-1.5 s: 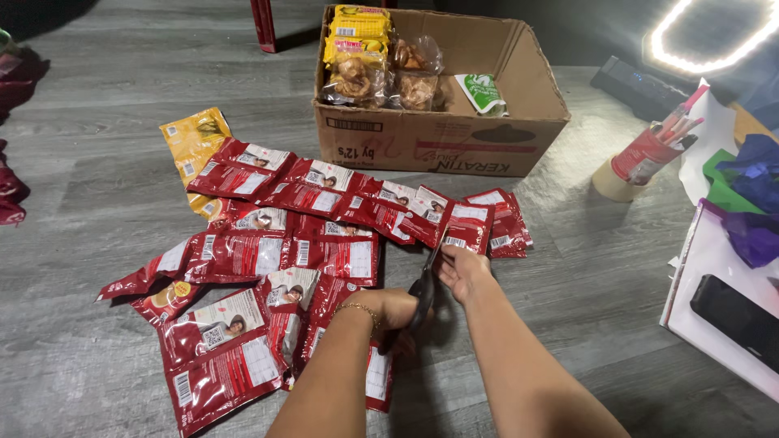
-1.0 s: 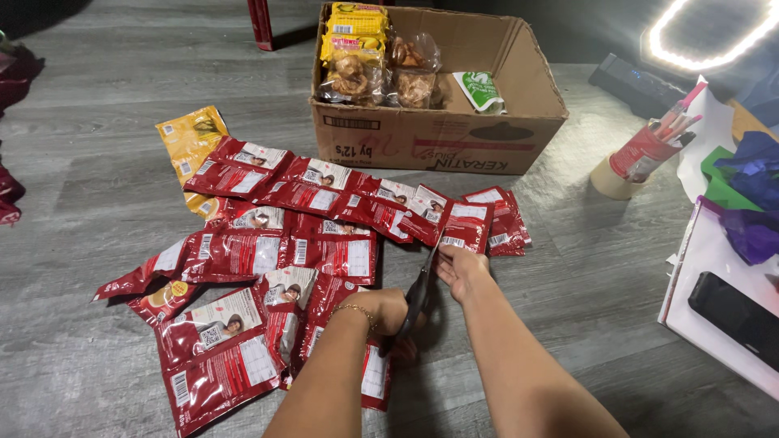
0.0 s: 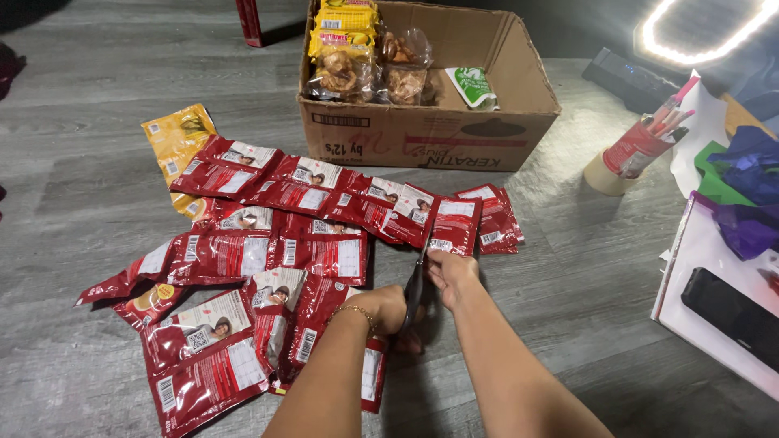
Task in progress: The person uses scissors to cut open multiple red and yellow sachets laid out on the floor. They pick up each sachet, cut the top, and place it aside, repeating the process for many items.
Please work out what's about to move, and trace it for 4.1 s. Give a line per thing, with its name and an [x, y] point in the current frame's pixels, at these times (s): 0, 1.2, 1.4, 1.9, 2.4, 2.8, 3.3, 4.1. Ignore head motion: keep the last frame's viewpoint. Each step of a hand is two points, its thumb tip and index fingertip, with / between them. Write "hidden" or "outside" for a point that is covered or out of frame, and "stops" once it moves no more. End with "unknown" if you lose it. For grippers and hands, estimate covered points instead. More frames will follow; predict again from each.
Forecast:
black scissors: [415, 282] [411, 280] [414, 268] [416, 265] [414, 264] [394, 272] [355, 247] [362, 232]
strip of red sachets: [329, 192] [327, 191] [327, 189] [331, 188] [297, 180] stops
single red sachet: hidden hidden hidden hidden [461, 238] [493, 216] stops
single red sachet: hidden hidden hidden hidden hidden hidden [409, 217] [508, 207]
left hand: [420, 315]/[419, 326] [416, 306]/[412, 322] [422, 297]/[417, 312] [418, 292]/[415, 302] [414, 286]/[412, 300] [402, 287]/[402, 306] [360, 268]/[361, 281] [368, 258]/[368, 264]
right hand: [431, 253]/[432, 251] [448, 252]/[455, 243] [447, 253]/[454, 244] [446, 255]/[452, 247] [448, 258]/[458, 248] [493, 230]/[491, 228] [420, 220]/[420, 222] [503, 209]/[521, 205]

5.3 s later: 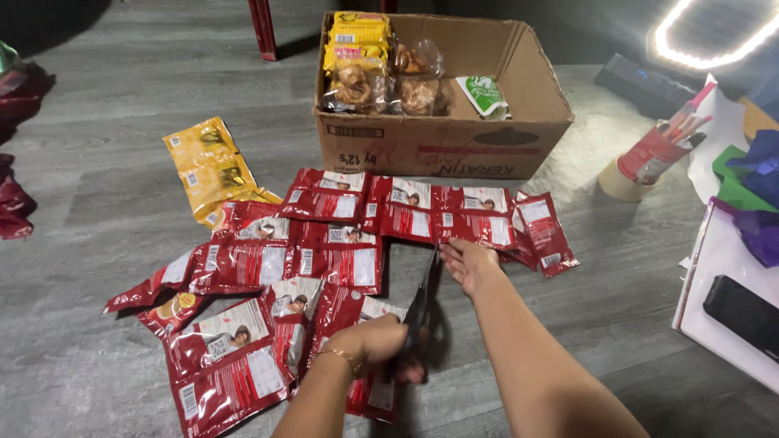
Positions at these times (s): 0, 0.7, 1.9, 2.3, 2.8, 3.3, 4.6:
black scissors: [417, 307] [437, 286] [437, 297] [437, 283] [431, 275] [427, 259] [422, 256]
strip of red sachets: [399, 209] [399, 206] [403, 211] [400, 209] [396, 212] [395, 210] [351, 201]
left hand: [424, 337]/[420, 355] [449, 313]/[445, 335] [449, 316]/[448, 329] [452, 306]/[455, 320] [452, 296]/[452, 312] [439, 283]/[439, 294] [437, 271]/[439, 290]
right hand: [455, 239]/[450, 240] [457, 243]/[451, 244] [444, 247]/[442, 250] [442, 248]/[442, 253] [438, 255]/[434, 262] [441, 252]/[438, 255] [471, 249]/[472, 247]

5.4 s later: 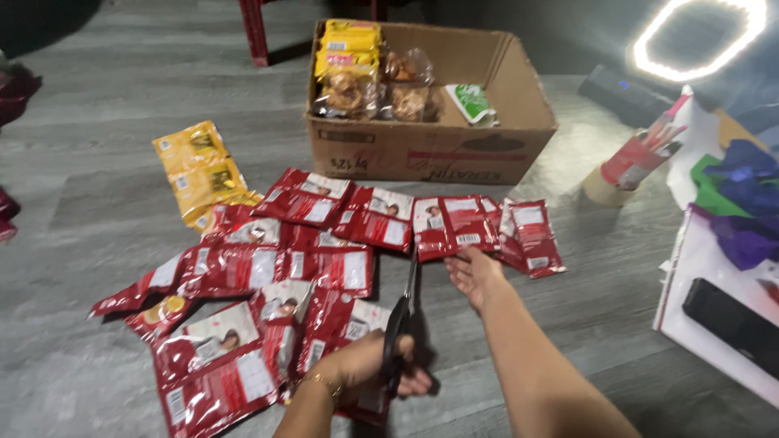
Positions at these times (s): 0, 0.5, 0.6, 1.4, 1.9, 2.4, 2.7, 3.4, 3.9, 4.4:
black scissors: [398, 319] [423, 323] [428, 319] [432, 308] [429, 310] [428, 300] [430, 292] [430, 284] [432, 275] [430, 266]
single red sachet: [460, 227] [448, 231] [448, 231] [448, 233] [450, 234] [446, 236] [448, 234] stops
left hand: [410, 347]/[415, 368] [436, 347]/[435, 372] [442, 344]/[439, 371] [448, 335]/[447, 348] [440, 337]/[439, 351] [443, 321]/[444, 343] [443, 312]/[446, 330] [445, 305]/[450, 320] [450, 297]/[450, 312] [444, 286]/[445, 299]
right hand: [465, 248]/[457, 252] [443, 253]/[441, 260] [438, 253]/[440, 261] [435, 257]/[437, 261] [437, 258]/[438, 259] [436, 262]/[436, 266] [435, 259]/[437, 265] [435, 264]/[436, 270] [439, 262]/[439, 272] [441, 265]/[441, 274]

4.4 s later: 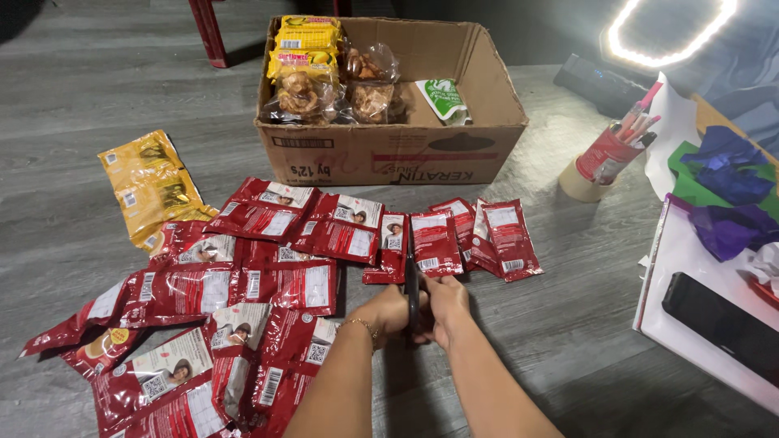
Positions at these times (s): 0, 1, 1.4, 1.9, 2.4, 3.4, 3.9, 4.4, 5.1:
black scissors: [411, 277] [393, 294] [375, 267] [341, 258] [350, 254] [370, 253] [328, 238] [307, 256] [390, 298]
strip of red sachets: [299, 220] [299, 220] [299, 220] [299, 220] [299, 220] [299, 220] [299, 220] [349, 222] [375, 227]
single red sachet: [435, 243] [443, 262] [430, 257] [427, 259] [383, 244] [503, 226] [527, 236] stops
single red sachet: [387, 248] [387, 248] [387, 248] [387, 248] [380, 261] [510, 238] [551, 251] stops
left hand: [427, 298]/[429, 311] [401, 314]/[406, 325] [382, 291]/[385, 301] [354, 277]/[356, 288] [363, 276]/[347, 280] [382, 275]/[382, 281] [341, 265]/[347, 268] [325, 279]/[333, 284] [403, 322]/[405, 340]
right hand: [424, 274]/[424, 284] [450, 276]/[442, 305] [440, 267]/[461, 248] [419, 261]/[449, 245] [380, 262]/[414, 234] [471, 240]/[488, 211] [394, 229]/[404, 245] [433, 218]/[421, 218] [415, 247]/[405, 248]

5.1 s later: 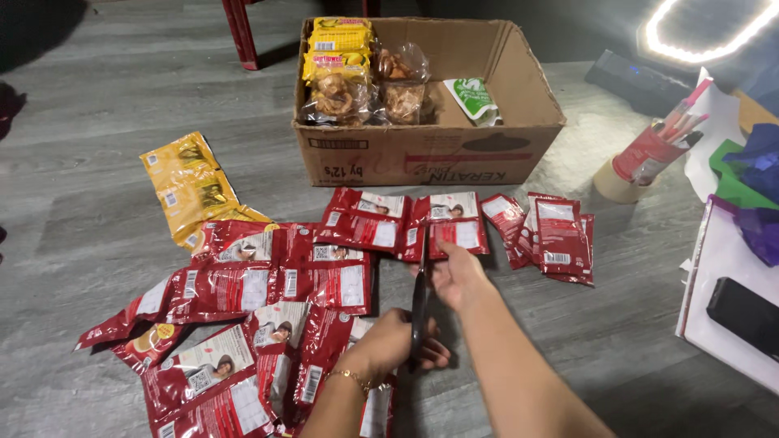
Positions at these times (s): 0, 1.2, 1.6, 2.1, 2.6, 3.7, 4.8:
black scissors: [420, 296] [423, 338] [447, 314] [449, 313] [448, 317] [456, 311] [467, 275]
strip of red sachets: [404, 224] [460, 237] [458, 237] [459, 236] [462, 236] [467, 239] [422, 231]
left hand: [433, 321]/[435, 339] [429, 371]/[419, 394] [456, 340]/[453, 367] [468, 343]/[456, 368] [461, 353]/[448, 370] [452, 342]/[463, 352] [481, 300]/[462, 319]
right hand: [441, 245]/[430, 245] [486, 248]/[486, 244] [465, 262]/[469, 261] [464, 261]/[468, 259] [470, 262]/[471, 262] [470, 270]/[476, 268] [475, 283]/[480, 287]

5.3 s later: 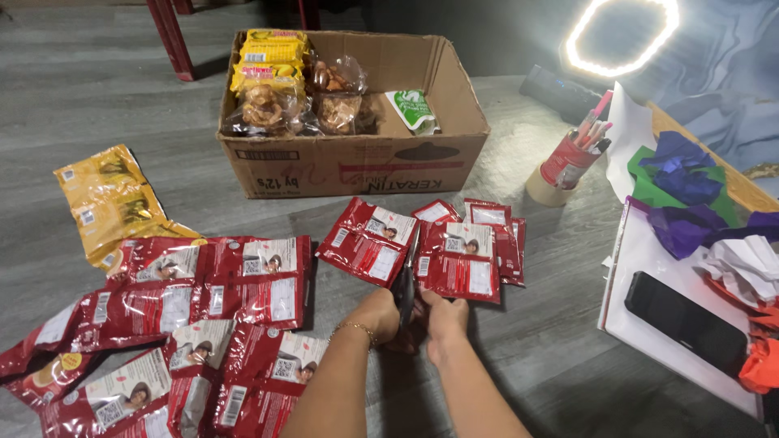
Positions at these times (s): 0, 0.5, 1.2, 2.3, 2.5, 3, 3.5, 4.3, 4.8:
black scissors: [405, 286] [405, 284] [378, 346] [394, 343] [396, 341] [394, 348] [390, 353] [397, 341] [393, 341]
red twin sachet: [458, 260] [459, 257] [437, 236] [438, 256] [436, 255] [435, 256] [433, 257] [428, 259] [427, 260]
left hand: [408, 315]/[407, 322] [410, 311]/[419, 320] [377, 384]/[376, 404] [402, 369]/[399, 387] [403, 375]/[399, 392] [399, 382]/[397, 398] [398, 388]/[397, 402] [406, 372]/[406, 383] [402, 370]/[402, 384]
right hand: [423, 288]/[420, 288] [434, 287]/[437, 278] [442, 260]/[439, 259] [434, 286]/[439, 278] [431, 284]/[433, 281] [429, 281]/[427, 280] [427, 283]/[428, 281] [422, 287]/[424, 286] [421, 291]/[421, 289]

